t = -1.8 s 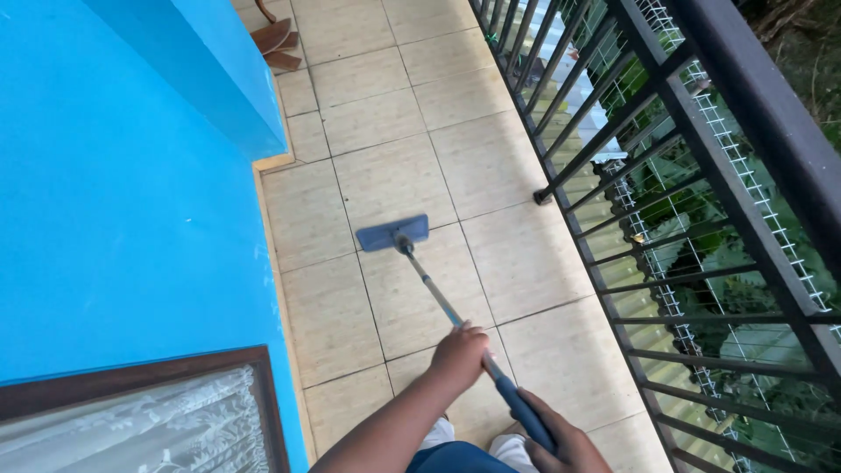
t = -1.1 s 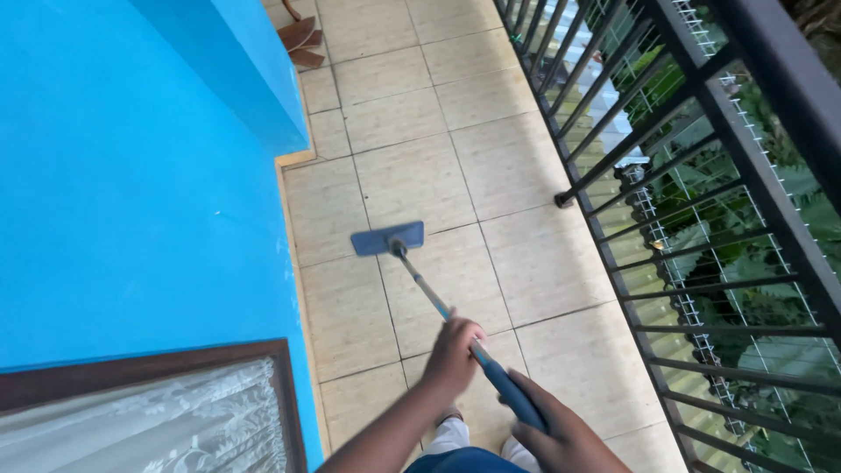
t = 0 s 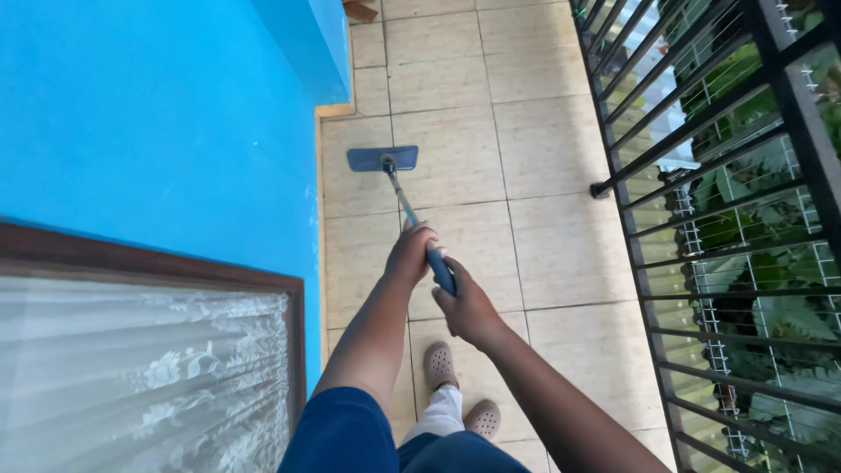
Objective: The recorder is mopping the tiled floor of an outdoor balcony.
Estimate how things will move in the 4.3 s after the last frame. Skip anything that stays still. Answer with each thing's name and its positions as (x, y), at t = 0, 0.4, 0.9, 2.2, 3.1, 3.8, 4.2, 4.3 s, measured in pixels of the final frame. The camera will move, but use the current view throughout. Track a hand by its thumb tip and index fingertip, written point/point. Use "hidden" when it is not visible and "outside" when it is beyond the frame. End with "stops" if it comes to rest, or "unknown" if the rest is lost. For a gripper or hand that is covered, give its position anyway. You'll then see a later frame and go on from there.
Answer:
blue flat mop with long handle: (402, 198) (443, 277) (402, 222) (351, 203) (357, 242) (403, 270) (368, 246) (361, 246)
left hand: (441, 249)/(438, 239) (518, 365)/(503, 359) (437, 284)/(445, 268) (394, 262)/(398, 254) (413, 313)/(417, 313) (476, 355)/(459, 348) (426, 325)/(424, 311) (414, 316)/(413, 302)
right hand: (436, 290)/(444, 260) (543, 452)/(537, 387) (450, 334)/(452, 300) (366, 297)/(385, 270) (411, 372)/(420, 331) (481, 435)/(490, 376) (409, 393)/(411, 343) (400, 380)/(400, 334)

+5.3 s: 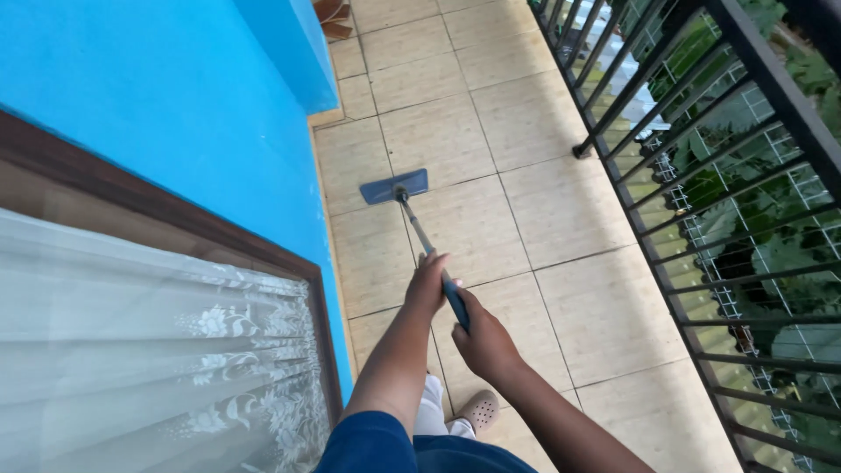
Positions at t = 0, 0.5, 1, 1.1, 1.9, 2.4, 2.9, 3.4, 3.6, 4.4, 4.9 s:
blue flat mop with long handle: (415, 223) (492, 280) (475, 205) (479, 184) (509, 180) (580, 247) (577, 201) (626, 233) (624, 215) (660, 276) (652, 312)
left hand: (460, 284)/(452, 258) (558, 360)/(559, 338) (515, 277)/(510, 252) (525, 248)/(515, 225) (541, 262)/(540, 244) (622, 348)/(614, 342) (605, 284)/(602, 272) (649, 328)/(657, 321) (630, 301)/(633, 301) (709, 394)/(702, 380) (684, 423)/(679, 417)
right hand: (458, 330)/(456, 292) (578, 456)/(560, 391) (521, 331)/(516, 287) (536, 294)/(528, 252) (542, 310)/(547, 269) (621, 428)/(622, 365) (614, 331)/(622, 290) (685, 400)/(694, 355) (671, 367)/(672, 322) outside/(724, 438) outside

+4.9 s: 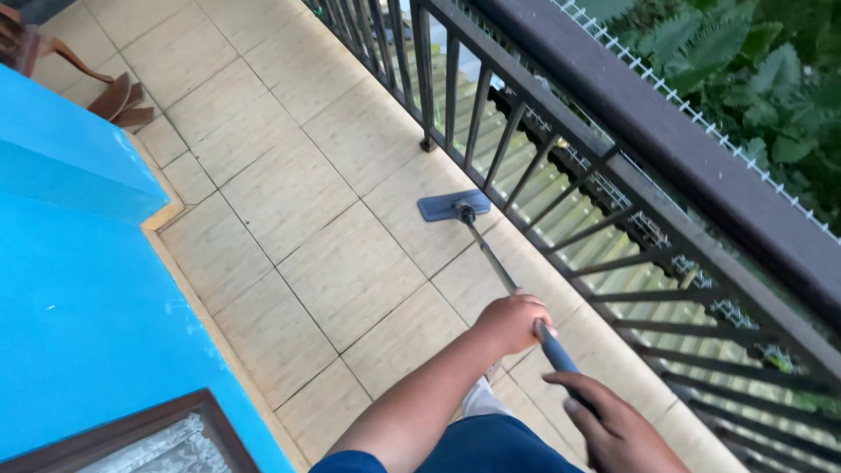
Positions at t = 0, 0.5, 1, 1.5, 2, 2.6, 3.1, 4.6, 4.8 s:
blue flat mop with long handle: (485, 247) (476, 261) (411, 268) (358, 248) (367, 275) (329, 235) (359, 292) (256, 287) (283, 311)
left hand: (552, 333)/(548, 330) (508, 349)/(525, 342) (478, 346)/(472, 341) (424, 302)/(426, 299) (430, 330)/(435, 327) (394, 288)/(399, 279) (437, 340)/(441, 338) (335, 326)/(325, 315) (367, 356)/(364, 355)
right hand: (569, 403)/(547, 382) (508, 422)/(501, 394) (492, 409)/(481, 390) (429, 356)/(420, 337) (476, 405)/(446, 339) (405, 336)/(394, 294) (486, 393)/(455, 346) (325, 382)/(323, 338) (393, 434)/(354, 378)

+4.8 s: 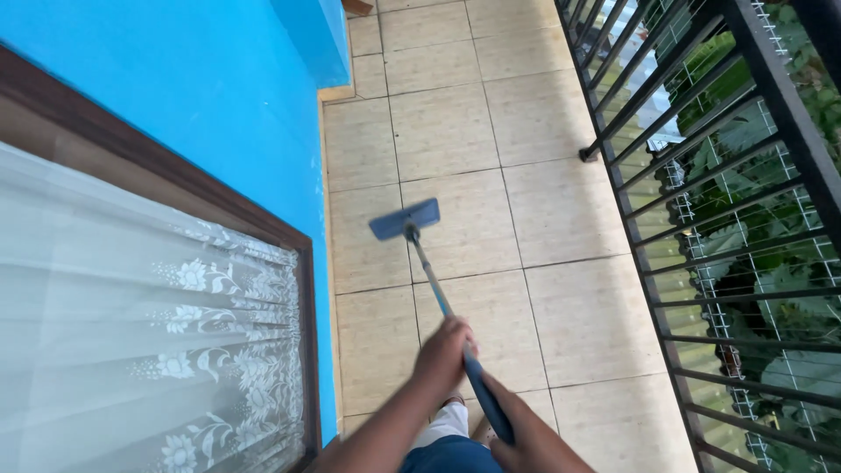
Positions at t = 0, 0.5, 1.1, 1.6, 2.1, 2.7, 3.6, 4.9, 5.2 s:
blue flat mop with long handle: (427, 267) (414, 252) (437, 311) (398, 247) (414, 279) (364, 247) (366, 279) (387, 273) (407, 278)
left hand: (473, 346)/(471, 343) (455, 330)/(451, 314) (504, 408)/(487, 382) (444, 304)/(437, 282) (464, 353)/(470, 336) (408, 284)/(402, 274) (397, 336)/(405, 335) (439, 322)/(441, 328) (465, 327)/(466, 330)
right hand: (501, 444)/(479, 368) (467, 394)/(452, 347) outside/(489, 430) (446, 357)/(443, 318) (483, 424)/(477, 374) (380, 335)/(384, 295) (381, 405)/(388, 364) (449, 389)/(430, 342) (471, 407)/(452, 350)

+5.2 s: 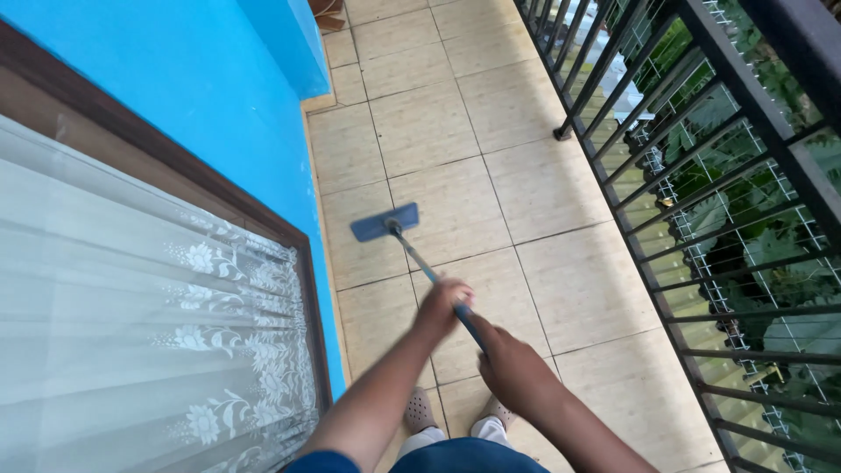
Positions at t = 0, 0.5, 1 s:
blue flat mop with long handle: (411, 251) (449, 269) (427, 239)
left hand: (472, 296)/(473, 299) (510, 333)/(509, 337) (457, 309)/(457, 293)
right hand: (488, 358)/(463, 308) (526, 413)/(501, 355) (463, 366)/(457, 322)

